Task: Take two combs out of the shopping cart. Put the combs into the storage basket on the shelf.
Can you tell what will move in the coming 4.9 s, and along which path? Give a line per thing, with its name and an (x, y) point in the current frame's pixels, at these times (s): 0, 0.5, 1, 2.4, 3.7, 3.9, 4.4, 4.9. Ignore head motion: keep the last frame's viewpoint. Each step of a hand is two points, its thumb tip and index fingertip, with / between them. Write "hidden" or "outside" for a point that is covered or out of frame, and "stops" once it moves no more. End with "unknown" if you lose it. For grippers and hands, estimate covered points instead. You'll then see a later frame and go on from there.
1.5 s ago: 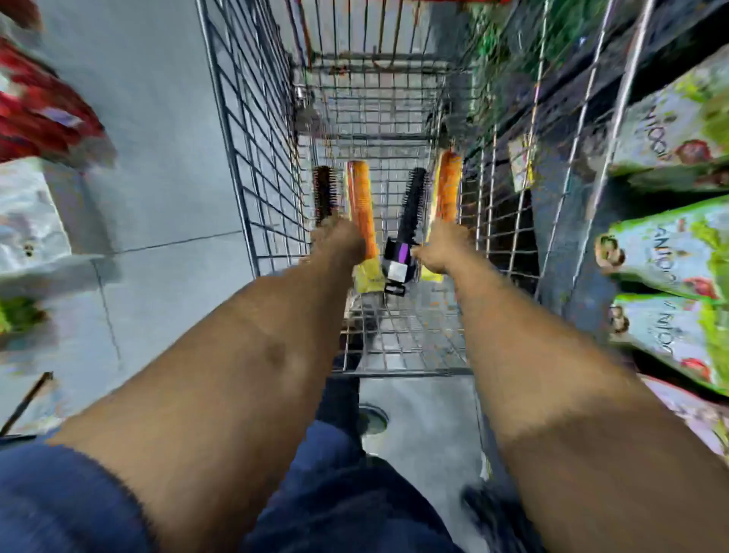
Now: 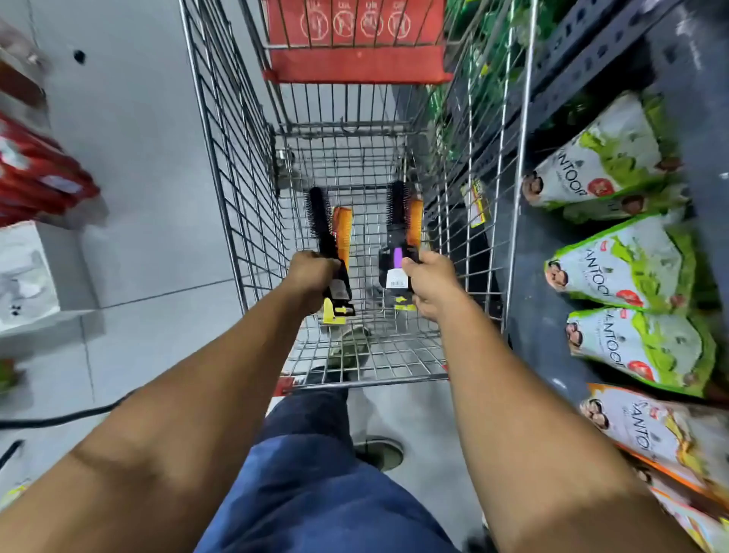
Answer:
black round hairbrush with purple grip: (329, 253) (401, 296) outside outside outside stops
black round hairbrush with purple grip: (398, 245) (490, 295) outside outside outside stops
left hand: (340, 265)/(339, 263) (397, 312)/(413, 325) outside outside (519, 282)/(537, 256) (356, 239)/(361, 250) (335, 234)/(330, 233) (346, 279)/(329, 268)
right hand: (406, 260)/(404, 249) (499, 338)/(480, 318) outside outside (709, 383)/outside (507, 275)/(515, 242) (397, 248)/(399, 240) (407, 274)/(420, 261)

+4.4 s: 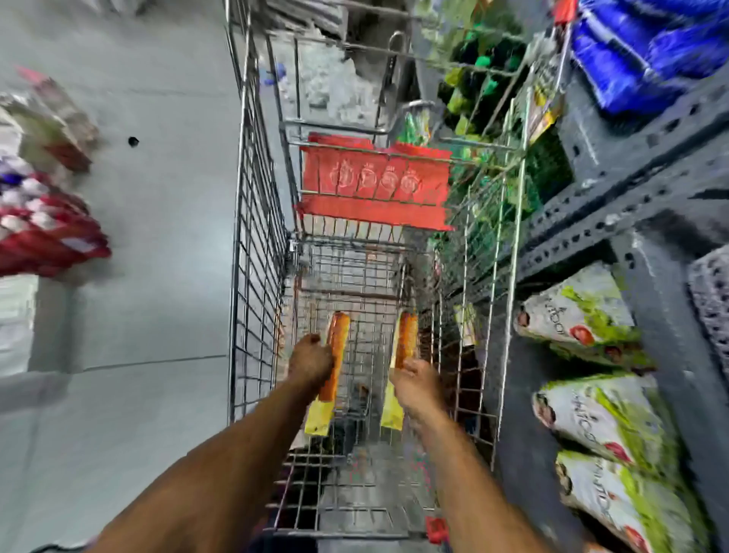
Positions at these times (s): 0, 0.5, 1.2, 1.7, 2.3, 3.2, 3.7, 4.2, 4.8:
orange comb on yellow card: (329, 373) (331, 375) (336, 370) (354, 361) outside outside outside outside outside
orange comb on yellow card: (400, 369) (399, 369) (400, 368) (433, 380) outside hidden hidden outside outside
left hand: (330, 353)/(325, 350) (333, 393)/(318, 379) (340, 377)/(345, 379) (352, 388)/(362, 392) outside unknown
right hand: (387, 377)/(390, 369) (394, 396)/(408, 383) (401, 386)/(398, 383) (437, 415)/(428, 411) outside unknown

